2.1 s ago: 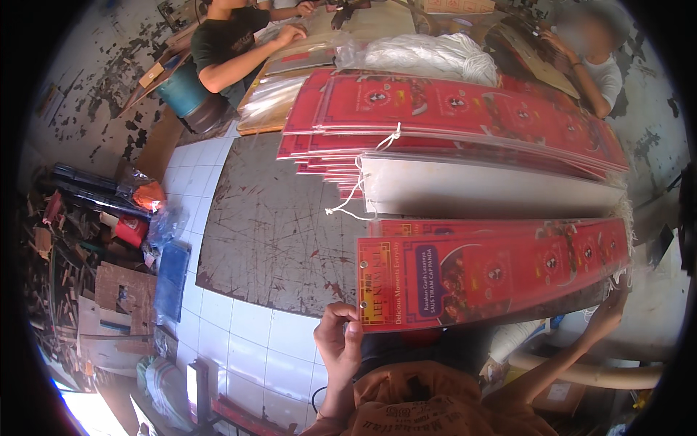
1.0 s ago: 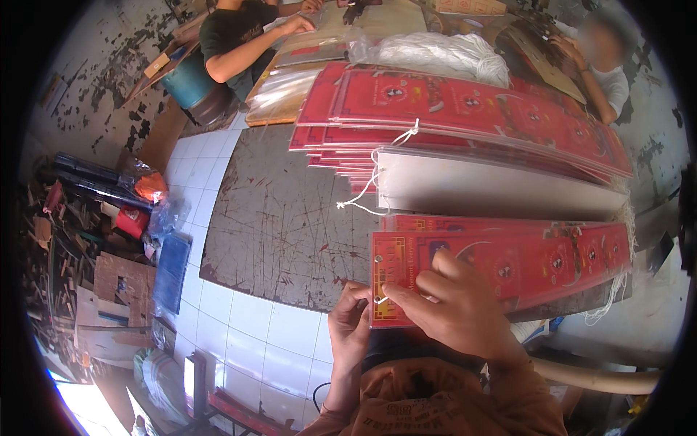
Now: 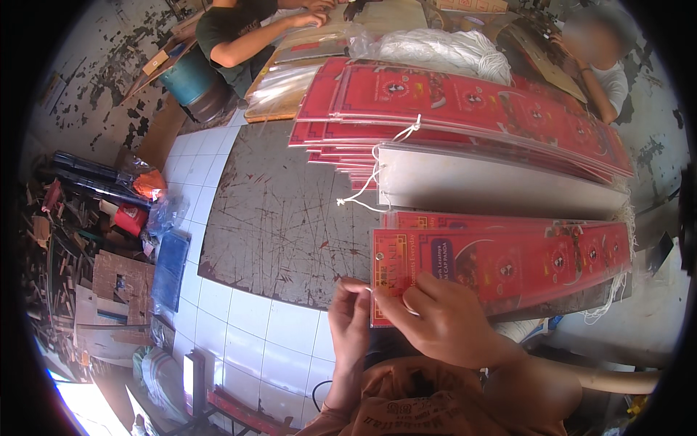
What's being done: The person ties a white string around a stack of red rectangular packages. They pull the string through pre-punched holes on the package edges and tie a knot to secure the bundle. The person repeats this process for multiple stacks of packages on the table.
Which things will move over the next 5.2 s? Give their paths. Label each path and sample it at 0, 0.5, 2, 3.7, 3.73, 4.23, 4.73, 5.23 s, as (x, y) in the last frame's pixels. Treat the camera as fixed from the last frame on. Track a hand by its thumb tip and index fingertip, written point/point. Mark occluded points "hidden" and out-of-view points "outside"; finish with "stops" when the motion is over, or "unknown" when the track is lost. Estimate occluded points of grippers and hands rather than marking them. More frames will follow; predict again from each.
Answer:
white string: (412, 311) (465, 278) (378, 274) (362, 271) (361, 272) (360, 269) (369, 270) (371, 269)
left hand: (363, 294)/(364, 293) (328, 264)/(333, 263) (333, 257)/(341, 256) (335, 379)/(353, 298) (331, 378)/(353, 302) (321, 311)/(345, 308) (333, 308)/(332, 302) (346, 302)/(340, 303)
right hand: (401, 319)/(391, 295) (589, 227)/(574, 246) (392, 270)/(388, 243) (358, 346)/(357, 333) (360, 344)/(360, 332) (348, 347)/(353, 342) (354, 320)/(357, 307) (356, 316)/(355, 296)

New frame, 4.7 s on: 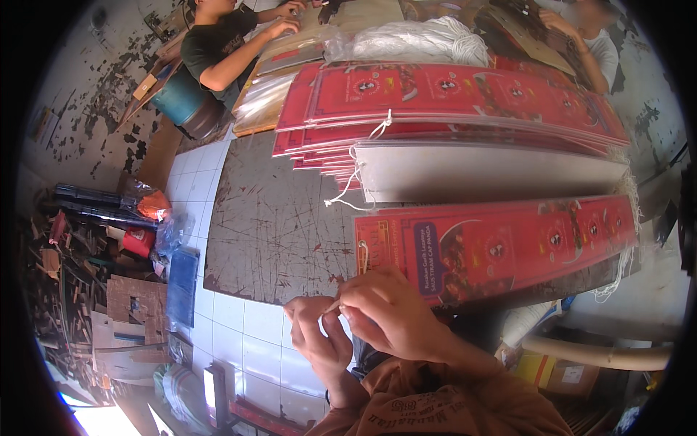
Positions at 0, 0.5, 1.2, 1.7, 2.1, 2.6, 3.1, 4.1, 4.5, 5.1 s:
red rectangular package: (497, 250) (497, 250) (497, 250) (497, 250) (497, 250) (497, 250) (503, 242) (493, 173) stops
red rectangular package: hidden hidden hidden hidden hidden hidden hidden (510, 239) (510, 239) (493, 260)
white string: (358, 268) (360, 267) (364, 264) (365, 264) (367, 263) (353, 265) (346, 212) stops
left hand: (327, 308)/(326, 302) (338, 301)/(332, 302) (340, 312)/(324, 300) (333, 304)/(328, 298) (314, 299)/(312, 295) (287, 301)/(290, 284) (298, 279)/(302, 273) (323, 280)/(324, 277) (389, 291)/(364, 282) (370, 312)/(366, 309)
right hand: (346, 318)/(346, 305) (347, 314)/(343, 295) (355, 324)/(349, 308) (355, 313)/(347, 297) (361, 304)/(353, 284) (407, 332)/(417, 278) (490, 292)/(499, 248) (609, 290)/(615, 274) (594, 297)/(597, 279) (609, 294)/(620, 278)

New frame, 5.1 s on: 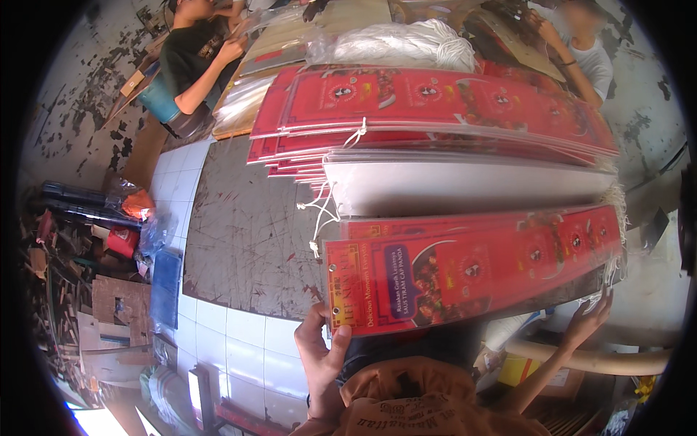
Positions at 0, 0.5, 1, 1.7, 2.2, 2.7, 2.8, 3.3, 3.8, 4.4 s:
white string: hidden hidden (565, 317) (589, 283) (385, 360) (446, 314) (456, 300) (449, 352) (428, 359) (458, 331)
white string: hidden hidden hidden hidden hidden (530, 298) (551, 276) (556, 220) stops
left hand: (343, 324)/(339, 320) (312, 322)/(336, 318) (305, 317)/(331, 315) (302, 322)/(328, 321) (392, 372)/(385, 364) (311, 352)/(320, 349) (313, 351)/(322, 346) (372, 371)/(363, 363) (327, 362)/(317, 356) (344, 334)/(347, 321)
right hand: (594, 302)/(606, 287) (587, 299)/(598, 298) (594, 302)/(595, 296) (591, 270)/(596, 249) (401, 354)/(398, 340) (550, 258)/(547, 253) (570, 223)/(566, 221) (531, 298)/(539, 248) (586, 307)/(570, 325) (497, 285)/(500, 268)

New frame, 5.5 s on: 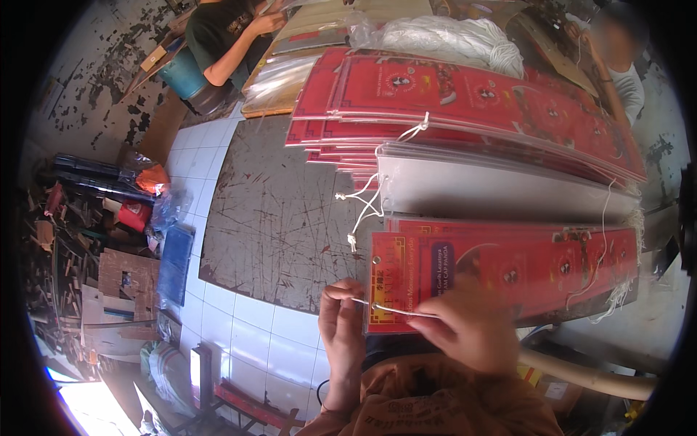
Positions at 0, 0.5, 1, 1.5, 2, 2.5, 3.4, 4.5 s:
red rectangular package: (510, 277) (495, 287) (500, 282) (500, 281) (500, 280) stops
white string: (401, 312) (474, 303) (374, 349) stops
left hand: (348, 301)/(352, 299) (319, 283)/(329, 286) (348, 273)/(353, 258) (346, 264)/(358, 254) (346, 264)/(361, 252) stops
right hand: (418, 323)/(427, 311) (613, 243)/(603, 256) (394, 274)/(390, 256) (388, 283)/(376, 260) (375, 270)/(379, 258) (380, 275)/(376, 255) (392, 278)/(381, 256) (388, 268)/(379, 249)

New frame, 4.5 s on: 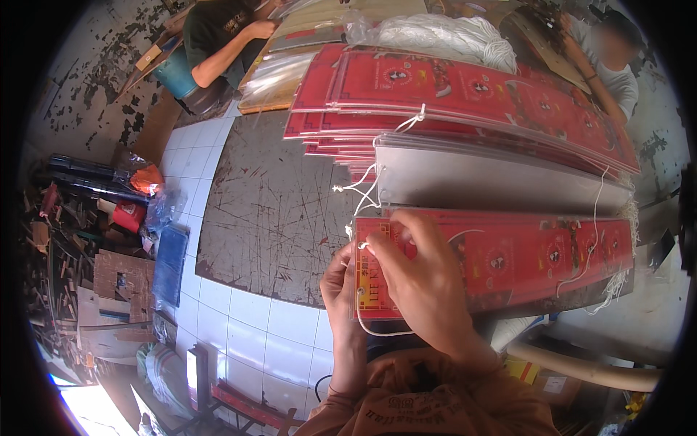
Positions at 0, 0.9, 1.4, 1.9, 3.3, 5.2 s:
red rectangular package: (497, 263) (500, 268) (499, 263) (501, 263) (516, 258) (516, 258)
white string: (372, 334) (378, 339) (377, 333) (379, 334) (390, 268) (374, 269)
left hand: (347, 257)/(360, 243) (363, 250)/(366, 252) (351, 253)/(363, 239) (358, 257)/(363, 246) (384, 340)/(375, 335) (339, 296)/(347, 292)
right hand: (385, 257)/(376, 237) (383, 271)/(380, 242) (381, 262)/(374, 245) (374, 263)/(371, 250) (395, 345)/(385, 316) (371, 298)/(375, 288)

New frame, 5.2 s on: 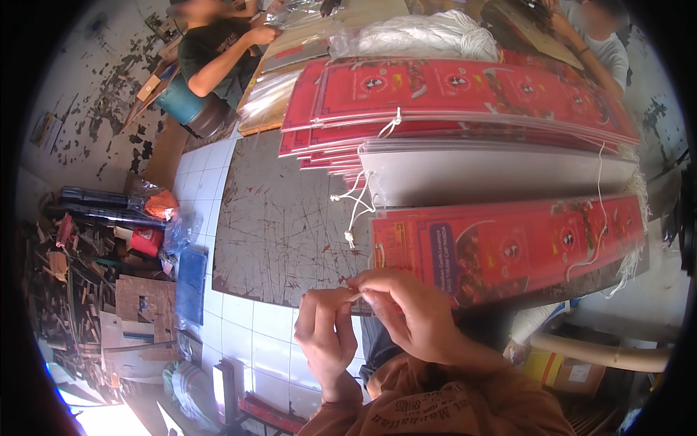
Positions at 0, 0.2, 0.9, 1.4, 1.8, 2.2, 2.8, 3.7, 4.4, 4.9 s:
red rectangular package: (511, 251) (511, 251) (511, 251) (511, 251) (511, 251) (511, 251) (511, 245) (504, 183) stops
white string: (372, 272) (362, 290) (352, 290) (353, 288) (353, 287) (350, 284) (354, 277) (365, 231) stops
white string: (603, 216) (603, 216) (603, 216) (603, 216) (603, 216) (603, 216) (603, 216) (603, 216) (587, 177) hidden
left hand: (338, 301)/(345, 296) (356, 297)/(359, 292) (351, 292)/(327, 275) (347, 293)/(343, 288) (338, 287)/(336, 288) (318, 283)/(319, 286) (323, 296)/(298, 279) (315, 299)/(305, 288) (313, 301)/(311, 290) (401, 284)/(379, 278)
right hand: (364, 300)/(366, 290) (362, 292)/(366, 280) (361, 299)/(362, 286) (365, 295)/(365, 282) (370, 293)/(358, 275) (373, 296)/(354, 273) (470, 303)/(483, 253) (490, 178)/(495, 158) (587, 187)/(596, 188) (662, 261)/(671, 259)

